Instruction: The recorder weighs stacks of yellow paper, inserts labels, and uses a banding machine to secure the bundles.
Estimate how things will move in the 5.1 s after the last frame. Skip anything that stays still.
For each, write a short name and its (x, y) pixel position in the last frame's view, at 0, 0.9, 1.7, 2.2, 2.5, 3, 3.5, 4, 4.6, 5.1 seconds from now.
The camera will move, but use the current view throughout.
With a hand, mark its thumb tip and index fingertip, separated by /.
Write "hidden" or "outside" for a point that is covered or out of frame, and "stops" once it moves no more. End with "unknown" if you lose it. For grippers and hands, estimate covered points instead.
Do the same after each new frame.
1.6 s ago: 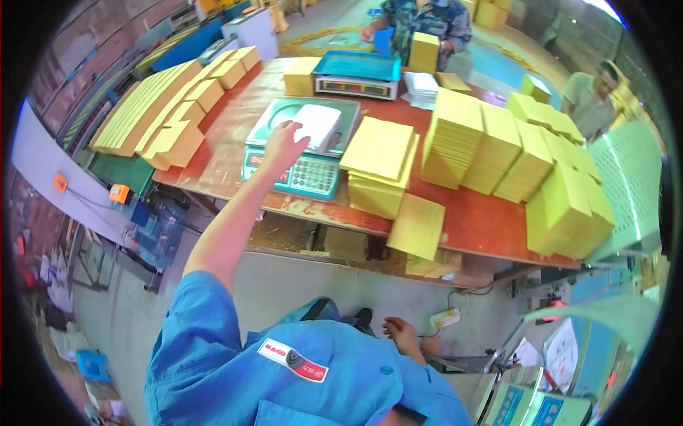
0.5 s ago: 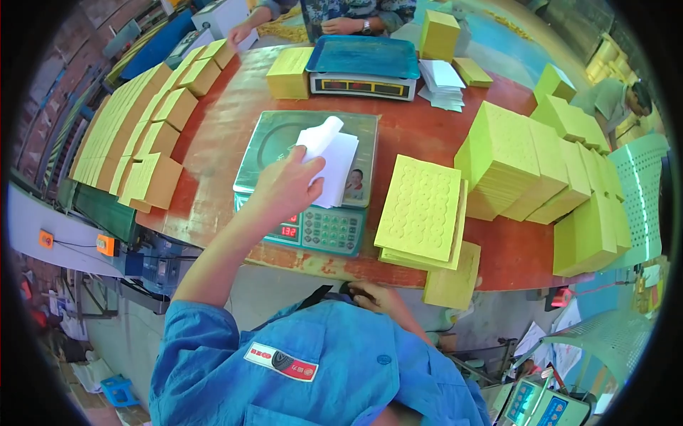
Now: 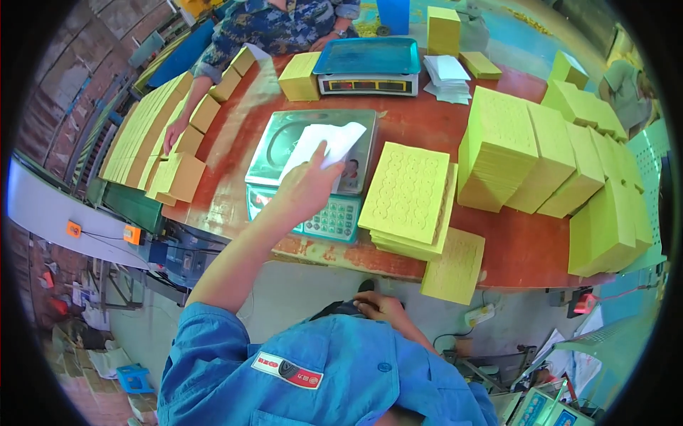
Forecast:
white paper label sheet: (329, 145) (327, 136) (379, 259) (525, 232) (489, 153) (322, 151) (255, 92) (624, 198) (604, 206) (602, 205)
white paper label sheet: hidden hidden (435, 288) (542, 302) (557, 285) (499, 259) (486, 269) (524, 287) (540, 286) (544, 290)
white paper sheets: hidden hidden hidden (538, 201) (491, 111) (330, 166) (323, 160) stops
left hand: (321, 182)/(342, 164) (315, 163)/(312, 163) (323, 262)/(338, 208) (524, 200)/(529, 142) (461, 133)/(444, 84) (311, 154)/(306, 153) (247, 93)/(249, 92) (623, 182)/(620, 173) (607, 194)/(603, 168) (603, 192)/(599, 167)
right hand: (358, 305)/(355, 297) (330, 297)/(329, 286) (386, 294)/(396, 275) (520, 326)/(525, 319) (544, 299)/(548, 282) (510, 280)/(506, 269) (473, 294)/(475, 278) (520, 308)/(518, 295) (536, 306)/(534, 295) (540, 307)/(540, 294)

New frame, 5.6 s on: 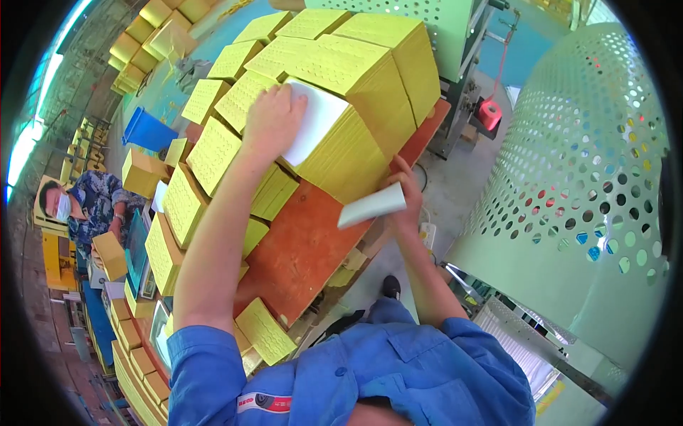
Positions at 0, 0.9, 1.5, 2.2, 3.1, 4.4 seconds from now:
stack of yellow paper: (333, 146) (325, 249) (482, 375) (501, 372) (510, 374) (510, 372)
white paper label sheet: (309, 119) (290, 232) (462, 361) (479, 365) hidden hidden
white paper label sheet: (372, 206) (382, 289) (501, 399) (517, 385) (531, 389) (535, 382)
left hand: (300, 100)/(286, 89) (285, 226)/(280, 193) (462, 368)/(473, 337) (496, 355)/(498, 337) (494, 349)/(495, 339) (495, 352)/(494, 344)
right hand: (386, 189)/(388, 186) (382, 285)/(378, 281) (495, 403)/(495, 396) (513, 393)/(515, 382) (532, 395)/(526, 388) (530, 390)/(534, 381)

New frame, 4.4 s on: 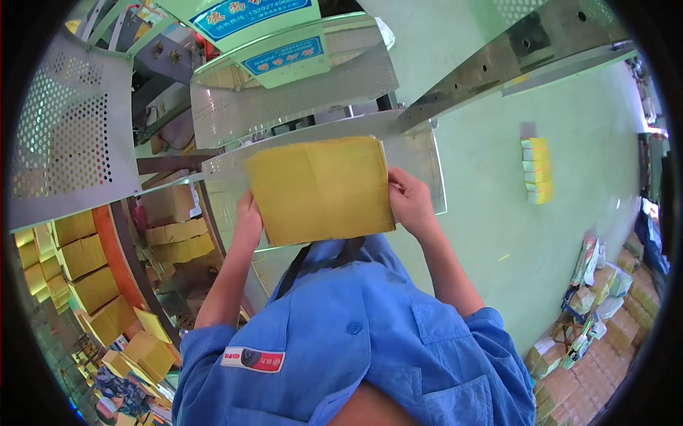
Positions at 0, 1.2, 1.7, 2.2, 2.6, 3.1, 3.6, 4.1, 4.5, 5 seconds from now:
stack of yellow paper: (321, 191) (346, 132) (346, 129) (345, 125) (337, 175) (338, 176) (339, 133) (334, 111) (334, 100) (346, 101)
white paper label sheet: (384, 170) hidden hidden (424, 119) hidden hidden hidden hidden hidden hidden
left hand: (260, 192)/(268, 185) (305, 157)/(299, 137) (300, 155)/(299, 135) (282, 158)/(284, 139) (268, 171)/(280, 168) (269, 180)/(282, 171) (276, 143)/(283, 122) (284, 123)/(289, 109) (288, 117)/(291, 109) (315, 97)/(304, 87)
right hand: (389, 185)/(380, 170) (336, 143)/(334, 87) (362, 161)/(354, 123) (405, 153)/(408, 137) (392, 158)/(394, 156) (407, 159)/(397, 149) (408, 120)/(392, 104) (394, 95)/(380, 86) (389, 91)/(375, 83) (395, 89)/(381, 86)

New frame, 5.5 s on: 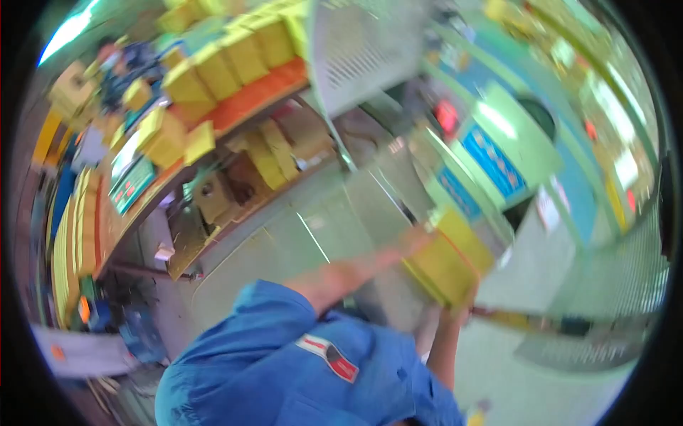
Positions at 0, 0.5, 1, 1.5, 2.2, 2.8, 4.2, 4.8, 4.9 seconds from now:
stack of yellow paper: (448, 259) (384, 255) (377, 258) (377, 254) (375, 289) outside outside outside outside
white paper label sheet: hidden (423, 278) (412, 289) (408, 302) (404, 319) outside hidden hidden hidden
left hand: (435, 236)/(433, 230) (351, 218)/(363, 226) (349, 223)/(355, 223) (349, 218)/(354, 214) (377, 248)/(381, 257) outside outside outside (413, 425)/(416, 415)
right hand: (469, 283)/(469, 269) (422, 286)/(419, 270) (408, 296)/(406, 286) (412, 291)/(415, 287) (398, 326)/(401, 319) outside outside outside outside

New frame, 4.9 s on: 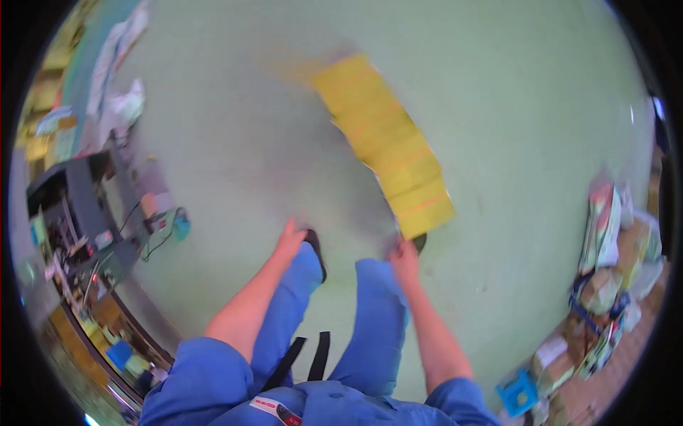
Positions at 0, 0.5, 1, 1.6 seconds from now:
left hand: (308, 235)/(298, 221) (258, 389)/(264, 388) (268, 404)/(276, 401) (163, 391)/(167, 388)
right hand: (396, 258)/(404, 244) (287, 303)/(294, 290) (189, 262)/(193, 257) (129, 317)/(134, 316)

